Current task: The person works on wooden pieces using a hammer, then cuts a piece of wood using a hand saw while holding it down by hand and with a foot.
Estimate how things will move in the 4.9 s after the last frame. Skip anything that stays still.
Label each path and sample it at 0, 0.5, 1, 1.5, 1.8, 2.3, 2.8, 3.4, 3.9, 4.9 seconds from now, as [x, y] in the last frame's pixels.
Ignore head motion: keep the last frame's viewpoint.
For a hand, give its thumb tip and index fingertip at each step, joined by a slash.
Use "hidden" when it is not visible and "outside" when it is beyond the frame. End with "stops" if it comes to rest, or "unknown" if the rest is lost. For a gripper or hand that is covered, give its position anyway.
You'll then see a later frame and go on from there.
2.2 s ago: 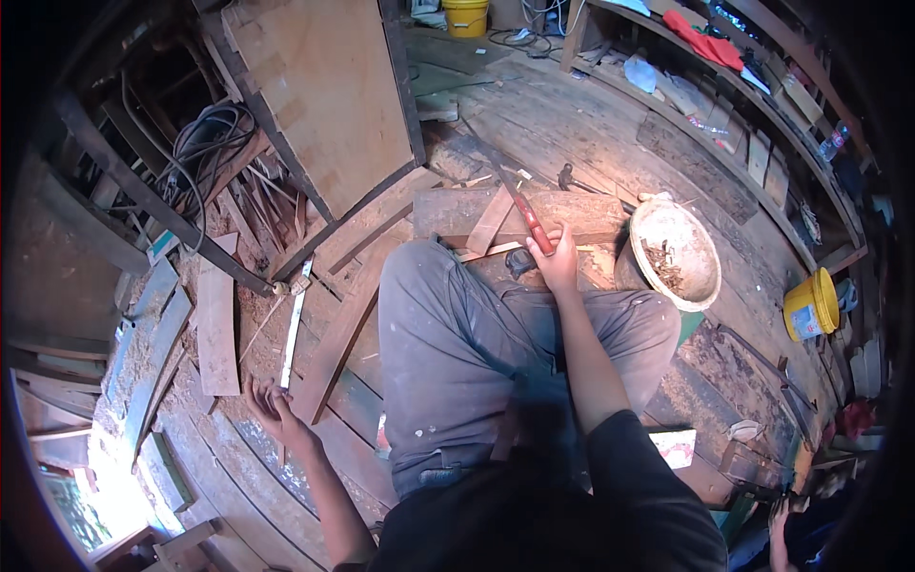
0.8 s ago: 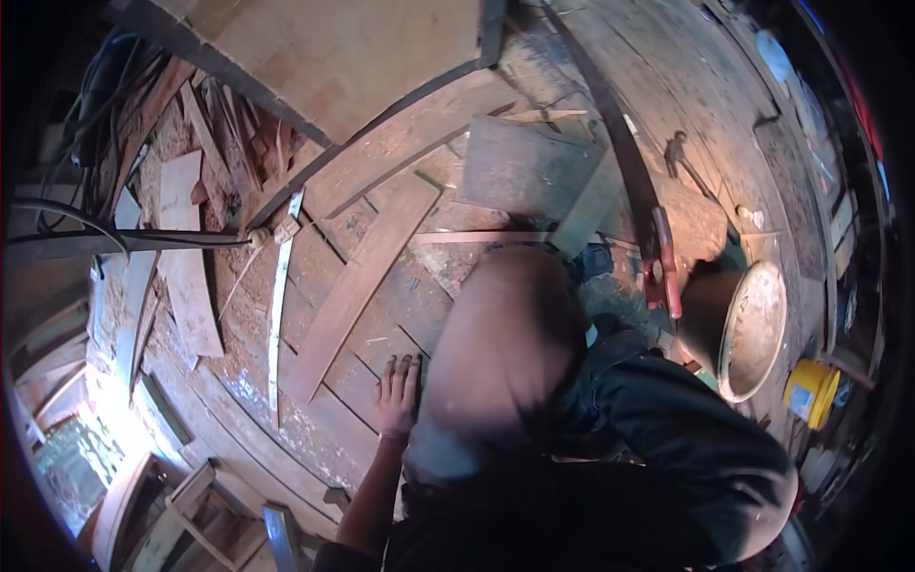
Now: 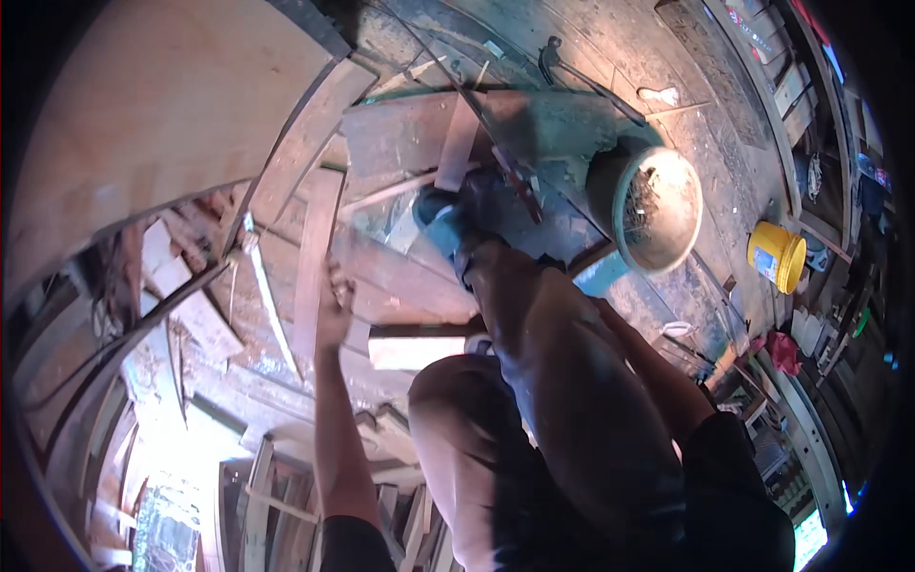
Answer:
left hand: [347, 288]/[326, 261] [492, 504]/[450, 467] outside outside/[604, 557] outside/[644, 348] outside outside [320, 505]/[321, 482] [404, 40]/[430, 17] [416, 77]/[459, 55]
right hand: [573, 310]/[570, 296] [632, 388]/[641, 356] [667, 369]/[656, 346] [652, 277]/[647, 266] [613, 238]/[610, 210] [601, 507]/[597, 507] outside [664, 361]/[665, 340] [547, 279]/[553, 235] [465, 245]/[468, 222]

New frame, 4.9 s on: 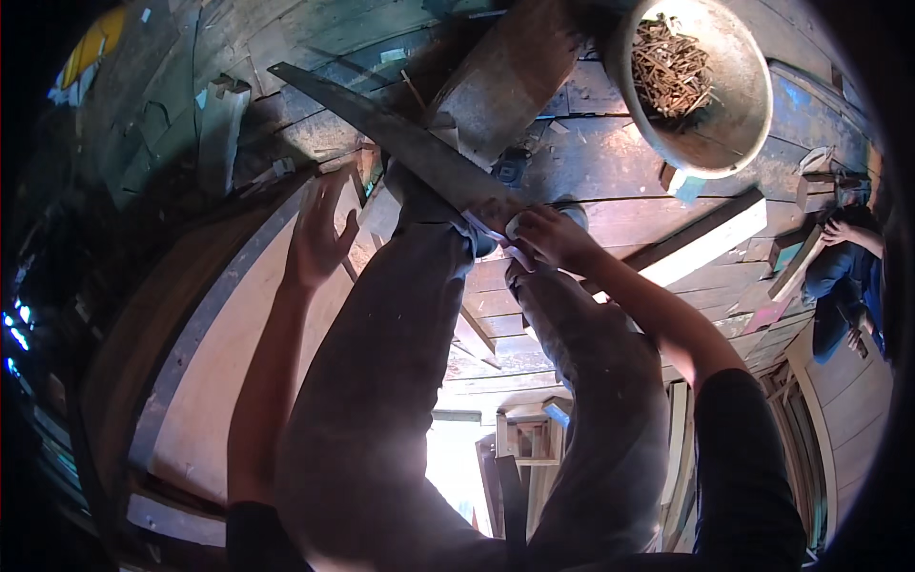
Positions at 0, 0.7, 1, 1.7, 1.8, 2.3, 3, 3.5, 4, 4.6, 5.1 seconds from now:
hand saw with red handle: [422, 153] [401, 128] [409, 133] [415, 127] [414, 125] [418, 128] [432, 150] [441, 149] [440, 153] [430, 150] [420, 146]
left hand: [353, 212]/[354, 164] [328, 209]/[323, 168] [307, 194]/[306, 157] [369, 173]/[358, 158] [367, 173]/[357, 159] [310, 113]/[293, 98] [360, 112]/[389, 96] [376, 112]/[404, 98] [381, 109]/[405, 98] [356, 93]/[381, 77] [344, 93]/[379, 66]
right hand: [529, 250]/[517, 230] [507, 230]/[499, 212] [498, 237]/[501, 220] [483, 231]/[485, 214] [485, 227]/[487, 211] [489, 223]/[486, 210] [515, 257]/[501, 229] [532, 259]/[530, 245] [530, 262]/[522, 245] [531, 249]/[514, 232] [534, 251]/[505, 225]

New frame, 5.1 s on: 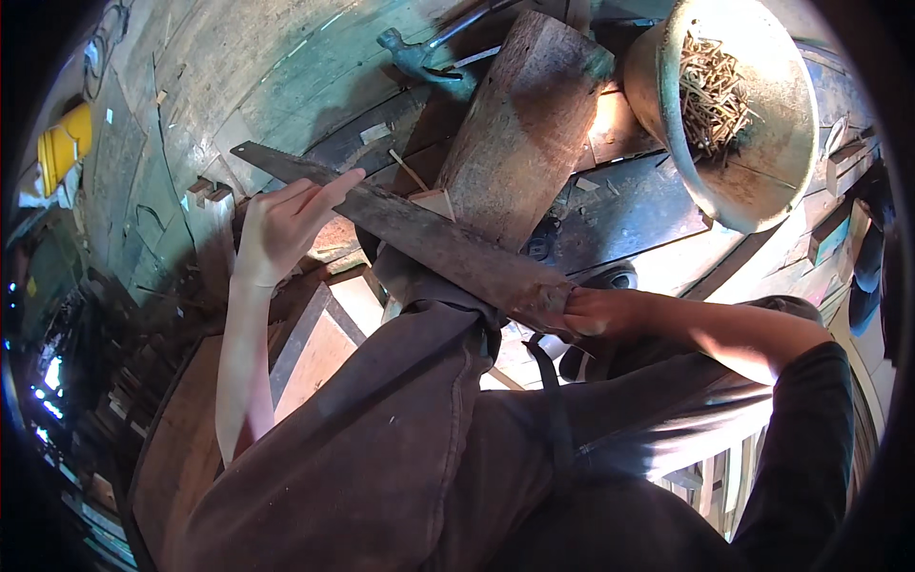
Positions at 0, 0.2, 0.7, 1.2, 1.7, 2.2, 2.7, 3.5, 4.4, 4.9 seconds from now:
hand saw with red handle: [432, 240] [433, 242] [434, 243] [430, 239] [431, 241] [431, 240] [433, 243] [368, 77] outside [827, 345]
left hand: [325, 206]/[356, 168] [327, 208]/[352, 173] [320, 202]/[349, 166] [312, 195]/[340, 164] [309, 197]/[339, 167] [315, 200]/[340, 173] [301, 193]/[302, 160] outside [421, 219]/[398, 231] [406, 213]/[373, 206]
right hand: [579, 341]/[544, 320] [580, 333]/[545, 314] [571, 337]/[545, 316] [575, 333]/[543, 313] [580, 340]/[555, 320] [574, 327]/[567, 313] [575, 381]/[555, 355] [491, 56]/[442, 23] [647, 507]/[654, 501] [731, 425]/[733, 405]

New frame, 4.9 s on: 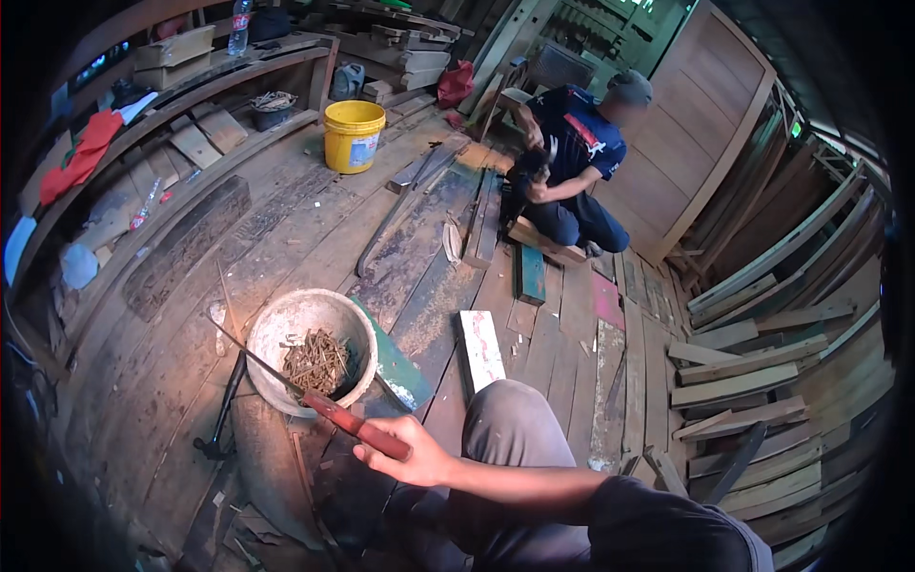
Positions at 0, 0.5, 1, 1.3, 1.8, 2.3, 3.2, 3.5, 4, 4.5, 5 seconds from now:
hand saw with red handle: [286, 382] [270, 405] [277, 426] [280, 421] [278, 422] [272, 428] [266, 444] [236, 442] [236, 446] [233, 443] [239, 450]
short thin wooden plank: hidden hidden hidden hidden hidden hidden [262, 483] [258, 478] [252, 465] stops
left hand: [259, 537]/[240, 538] [260, 535]/[244, 538] [258, 536]/[245, 540] [259, 537]/[246, 540] [259, 534]/[248, 539] [261, 535]/[251, 540] [263, 484]/[240, 481] [262, 482]/[241, 480] [254, 464]/[233, 457] stops
right hand: [357, 456]/[367, 451] [347, 474]/[357, 471] [363, 490]/[370, 486] [360, 485]/[359, 478] [354, 485]/[354, 477] [348, 486]/[341, 474] [368, 491]/[377, 481] [324, 487]/[331, 484] [298, 485]/[304, 482] stops

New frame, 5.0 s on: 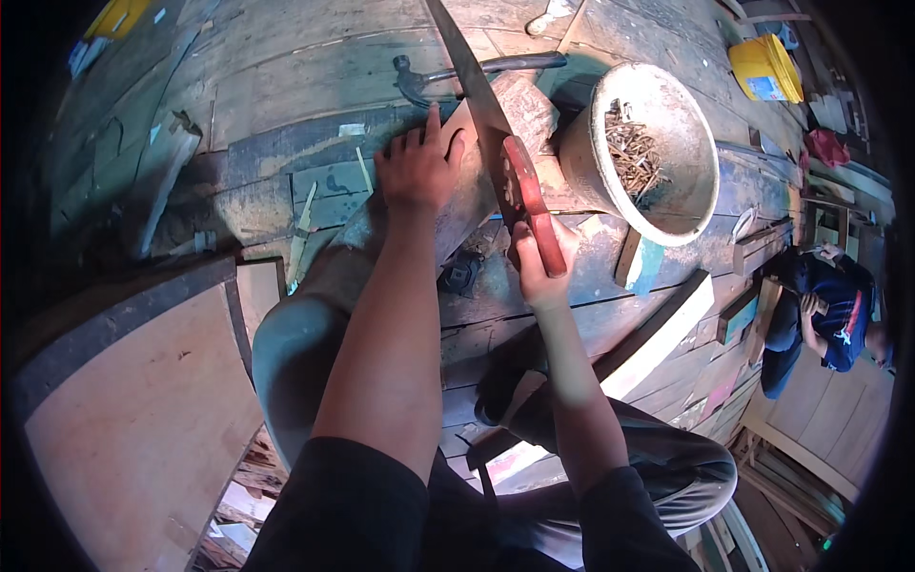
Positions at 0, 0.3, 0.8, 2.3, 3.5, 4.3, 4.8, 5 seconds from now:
hand saw with red handle: [489, 117] [483, 118] [496, 151] [494, 181] [465, 115] [488, 149] [498, 155] [504, 134]
left hand: [460, 138]/[432, 109] [458, 137]/[430, 109] [456, 141]/[432, 109] [463, 144]/[447, 113] [460, 133]/[409, 98] [464, 142]/[431, 105] [460, 159]/[435, 121] [463, 158]/[431, 114]
right hand: [516, 235]/[514, 232] [505, 242]/[508, 242] [526, 265]/[527, 267] [497, 296]/[500, 295] [504, 232]/[512, 234] [506, 280]/[516, 289] [501, 284]/[512, 290] [532, 269]/[533, 278]

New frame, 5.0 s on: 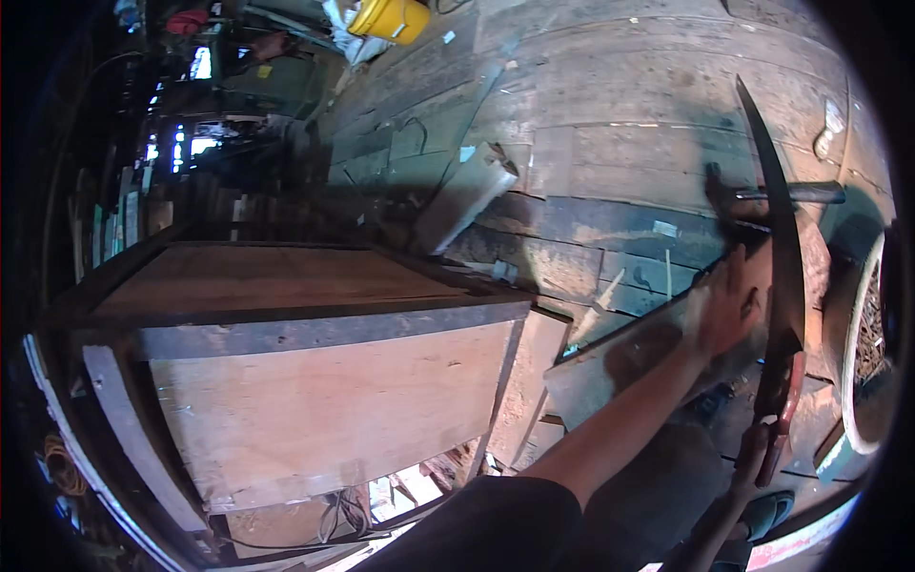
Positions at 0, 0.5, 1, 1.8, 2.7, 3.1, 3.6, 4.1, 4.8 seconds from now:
hand saw with red handle: [786, 272] [779, 275] [777, 305] [774, 295] [766, 307] [742, 305] [766, 297] stops
short thin wooden plank: [752, 275] [750, 272] [755, 271] [753, 276] [744, 271] [734, 261] [741, 261] stops
left hand: [750, 295]/[734, 242] [749, 303]/[734, 238] [749, 300]/[734, 239] [759, 311]/[735, 242] [747, 292]/[734, 229] [739, 291]/[730, 232] [742, 280]/[727, 222] stops
right hand: [759, 425]/[757, 431] [752, 421]/[753, 417] [731, 438]/[746, 423] [755, 301]/[738, 253] [721, 456]/[721, 455] [720, 471]/[739, 453] unknown

